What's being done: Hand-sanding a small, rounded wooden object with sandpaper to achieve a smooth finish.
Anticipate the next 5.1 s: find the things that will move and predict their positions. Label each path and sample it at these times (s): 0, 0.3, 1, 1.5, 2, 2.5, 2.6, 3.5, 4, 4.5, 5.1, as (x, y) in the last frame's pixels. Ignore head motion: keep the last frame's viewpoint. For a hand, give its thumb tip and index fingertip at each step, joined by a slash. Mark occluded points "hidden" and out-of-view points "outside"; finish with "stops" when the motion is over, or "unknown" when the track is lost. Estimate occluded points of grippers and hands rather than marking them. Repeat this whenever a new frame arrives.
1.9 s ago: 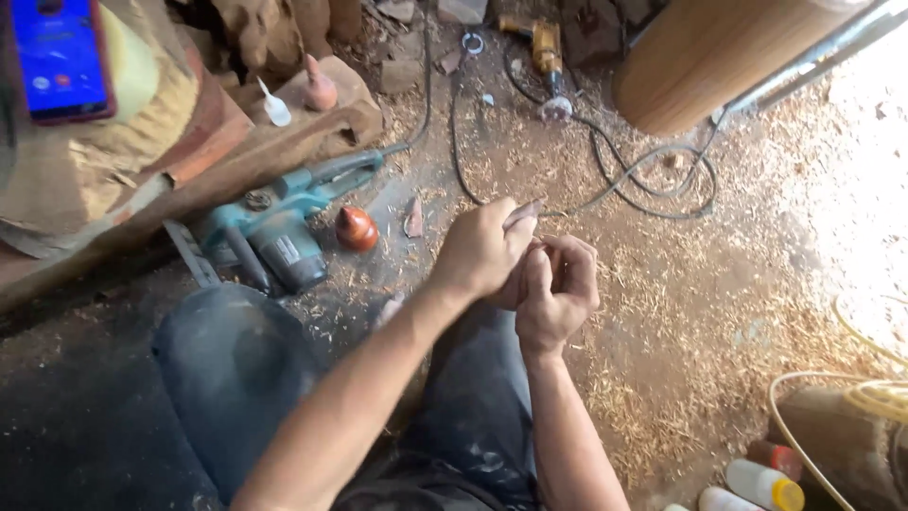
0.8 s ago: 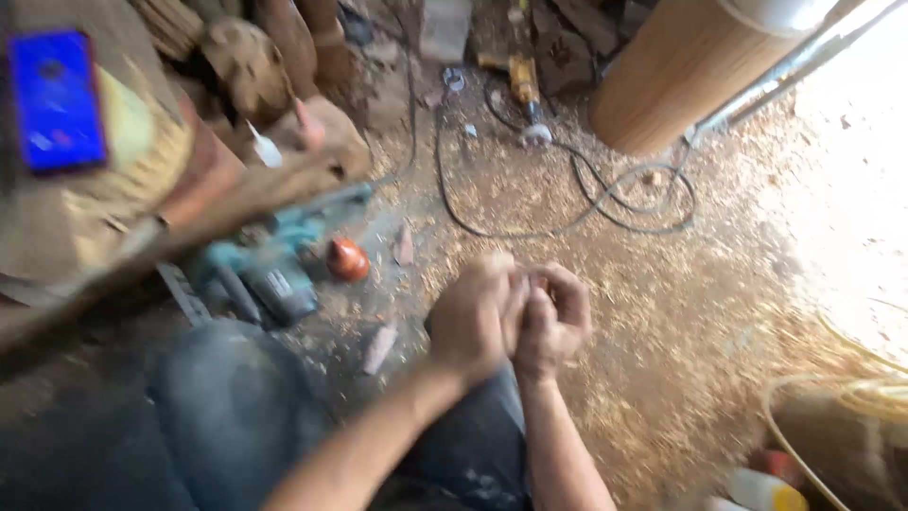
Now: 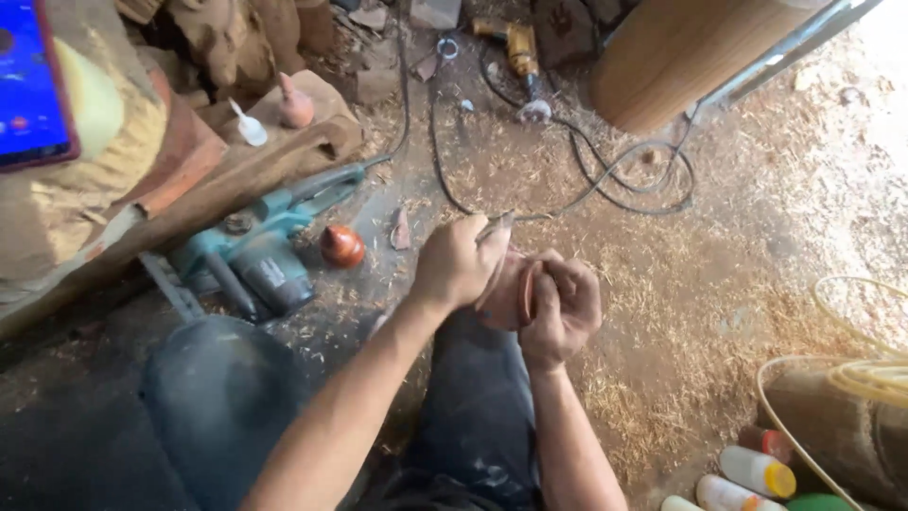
small round wooden vase: (508, 292) (531, 305) (536, 322) (545, 324) (539, 310) (532, 308) (524, 309) (534, 318) (542, 319) (548, 294) (539, 290)
folded piece of sandpaper: (498, 227) (536, 266) (526, 302) (547, 286) (536, 265) (523, 294) (513, 245) (529, 257) (439, 232) (511, 288) (534, 304)
left hand: (508, 243)/(491, 249) (545, 264)/(523, 269) (533, 303)/(526, 305) (550, 289)/(530, 292) (543, 275)/(518, 287) (531, 290)/(517, 291) (516, 254)/(498, 270) (543, 279)/(518, 280) (455, 227)/(434, 246) (511, 258)/(518, 257) (544, 289)/(522, 294)
right hand: (541, 278)/(553, 271) (561, 285)/(572, 279) (581, 335)/(572, 289) (547, 352)/(575, 293) (539, 331)/(550, 303) (531, 337)/(540, 307) (522, 345)/(530, 315) (537, 355)/(563, 310) (563, 352)/(594, 289) (541, 324)/(580, 277) (568, 277)/(559, 264)

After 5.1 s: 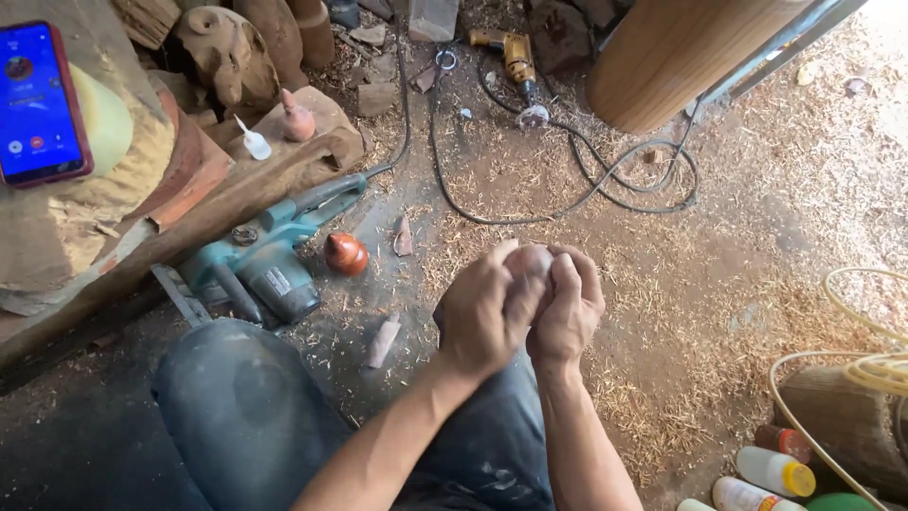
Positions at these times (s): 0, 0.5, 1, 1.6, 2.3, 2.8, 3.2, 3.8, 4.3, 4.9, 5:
small round wooden vase: (532, 278) (530, 288) (538, 279) (524, 270) (525, 281) (525, 283) (536, 291) (536, 299) (529, 286) (531, 290) (539, 290)
folded piece of sandpaper: (524, 291) (513, 230) (561, 288) (548, 274) (550, 312) (518, 264) (524, 245) (507, 278) (519, 242) (534, 228) (541, 246)
left hand: (532, 276)/(512, 282) (522, 237)/(503, 251) (551, 276)/(521, 281) (542, 264)/(524, 261) (553, 304)/(515, 304) (527, 249)/(502, 260) (530, 256)/(513, 269) (514, 291)/(497, 293) (538, 241)/(511, 267) (548, 244)/(520, 257) (552, 255)/(526, 267)
right hand: (560, 265)/(552, 252) (563, 280)/(558, 254) (560, 269)/(549, 251) (549, 263)/(536, 245) (564, 268)/(547, 250) (553, 268)/(539, 245) (566, 283)/(552, 260) (588, 286)/(566, 261) (569, 279)/(561, 258) (563, 277)/(555, 256) (560, 274)/(551, 250)

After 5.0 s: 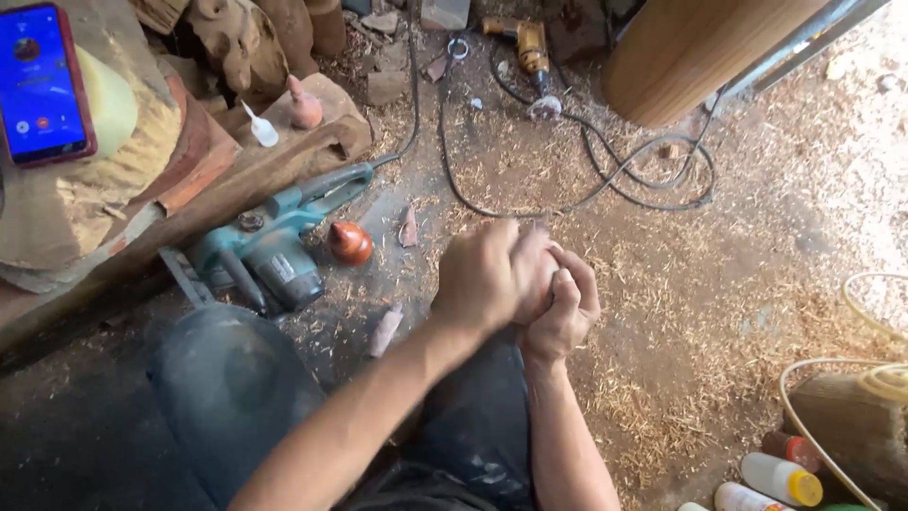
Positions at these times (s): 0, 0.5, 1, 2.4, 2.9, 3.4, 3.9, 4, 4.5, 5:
small round wooden vase: (532, 284) (525, 285) (513, 286) (530, 271) (516, 281) (513, 282) (500, 290) (519, 276) (519, 300) (536, 340)
folded piece of sandpaper: (533, 238) (524, 231) (487, 243) (499, 256) (490, 278) (497, 236) (501, 227) (522, 258) (477, 245) (482, 317)
left hand: (544, 248)/(519, 260) (537, 240)/(518, 248) (497, 221)/(480, 253) (510, 263)/(498, 263) (504, 285)/(494, 285) (514, 237)/(486, 270) (516, 240)/(487, 261) (520, 263)/(503, 262) (492, 233)/(477, 263) (479, 290)/(489, 309)
right hand: (554, 268)/(546, 243) (550, 267)/(539, 247) (555, 284)/(548, 242) (564, 267)/(559, 250) (553, 268)/(553, 240) (536, 267)/(535, 243) (527, 272)/(527, 247) (530, 275)/(525, 253) (566, 289)/(553, 266) (535, 329)/(543, 275)

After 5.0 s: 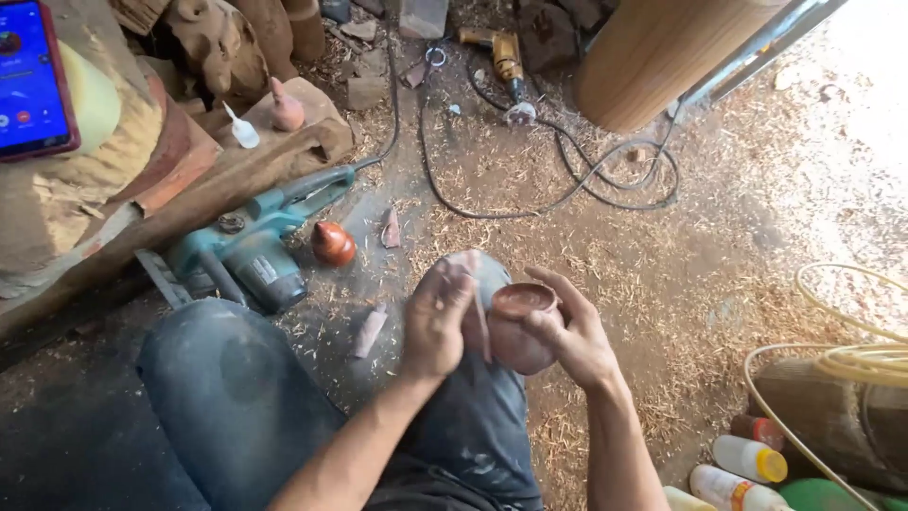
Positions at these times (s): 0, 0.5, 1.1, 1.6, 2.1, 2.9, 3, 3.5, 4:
small round wooden vase: (524, 328) (524, 296) (526, 300) (534, 318) (495, 275) (506, 263) (496, 275) (498, 283) (499, 273)
folded piece of sandpaper: (474, 305) (507, 265) (518, 263) (496, 272) (476, 256) (507, 247) (491, 236) (501, 301) (492, 242)
left hand: (471, 278)/(480, 298) (517, 260)/(510, 275) (531, 260)/(517, 274) (507, 260)/(494, 276) (486, 236)/(463, 257) (505, 243)/(492, 241) (501, 234)/(481, 244) (498, 289)/(483, 284) (505, 237)/(494, 243)
right hand: (524, 316)/(529, 267) (532, 287)/(545, 254) (561, 283)/(559, 260) (568, 314)/(581, 286) (514, 259)/(521, 253) (515, 265)/(518, 245) (505, 273)/(510, 252) (533, 273)/(531, 256) (519, 260)/(527, 240)

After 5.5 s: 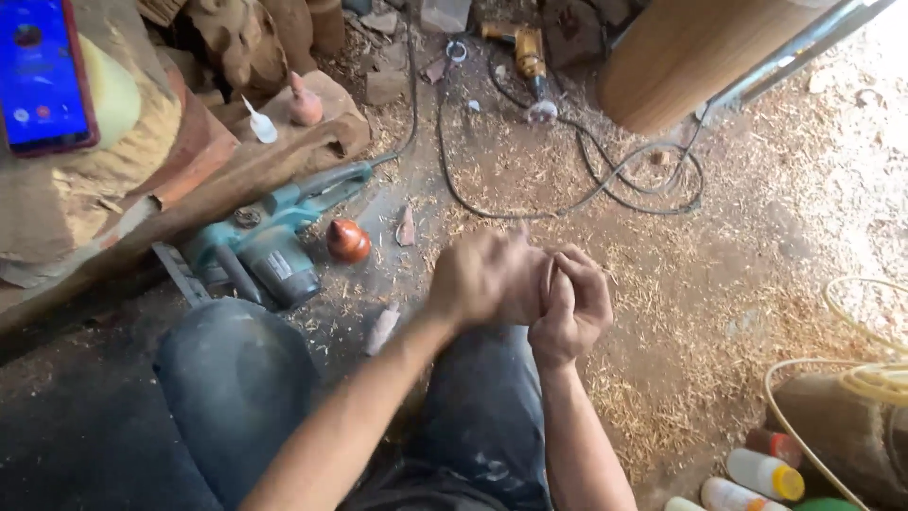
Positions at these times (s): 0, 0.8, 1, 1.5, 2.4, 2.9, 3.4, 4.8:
small round wooden vase: (525, 287) (530, 285) (532, 275) (530, 290) (552, 297) (524, 335) (552, 305) (554, 290)
folded piece of sandpaper: (516, 238) (530, 227) (538, 266) (475, 221) (449, 337) (478, 314) (490, 300) (515, 275)
left hand: (525, 246)/(510, 262) (532, 246)/(513, 256) (539, 257)/(518, 271) (488, 218)/(474, 241) (456, 322)/(458, 319) (485, 287)/(493, 276) (494, 280)/(488, 299) (533, 262)/(508, 282)
right hand: (564, 268)/(559, 257) (569, 269)/(578, 267) (565, 267)/(571, 267) (578, 273)/(580, 252) (604, 285)/(580, 274) (543, 358)/(551, 289) (561, 300)/(571, 262) (583, 281)/(576, 251)

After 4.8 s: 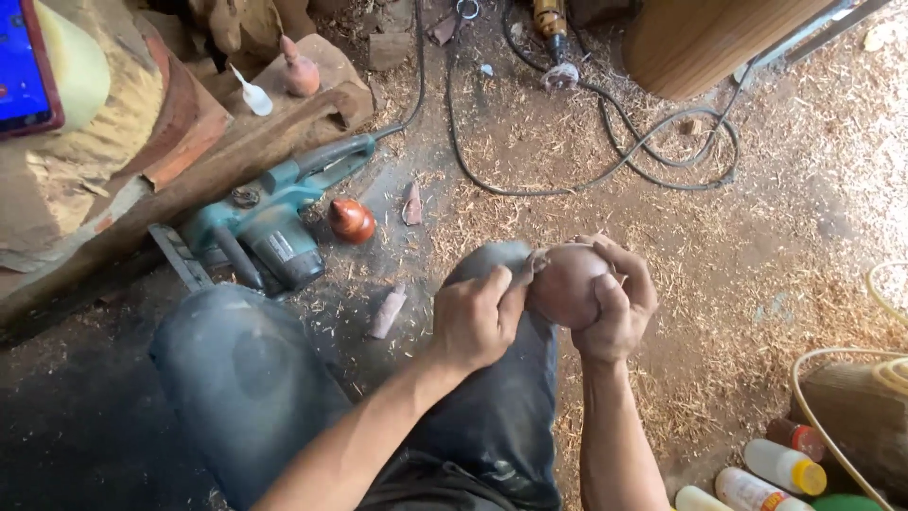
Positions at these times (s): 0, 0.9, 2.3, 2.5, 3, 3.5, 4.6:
small round wooden vase: (569, 285) (553, 304) (551, 293) (556, 289) (547, 290) (549, 289) (556, 289)
folded piece of sandpaper: (525, 271) (520, 259) (523, 237) (521, 245) (498, 281) (484, 255) (474, 284)
left hand: (545, 258)/(517, 278) (517, 271)/(496, 279) (516, 246)/(502, 255) (524, 254)/(504, 262) (508, 270)/(491, 294) (489, 266)/(470, 281) (480, 297)/(478, 272)
right hand: (602, 276)/(595, 242) (584, 304)/(590, 273) (559, 302)/(593, 255) (558, 282)/(580, 236) (575, 275)/(570, 247) (588, 274)/(576, 238) (589, 273)/(593, 251)

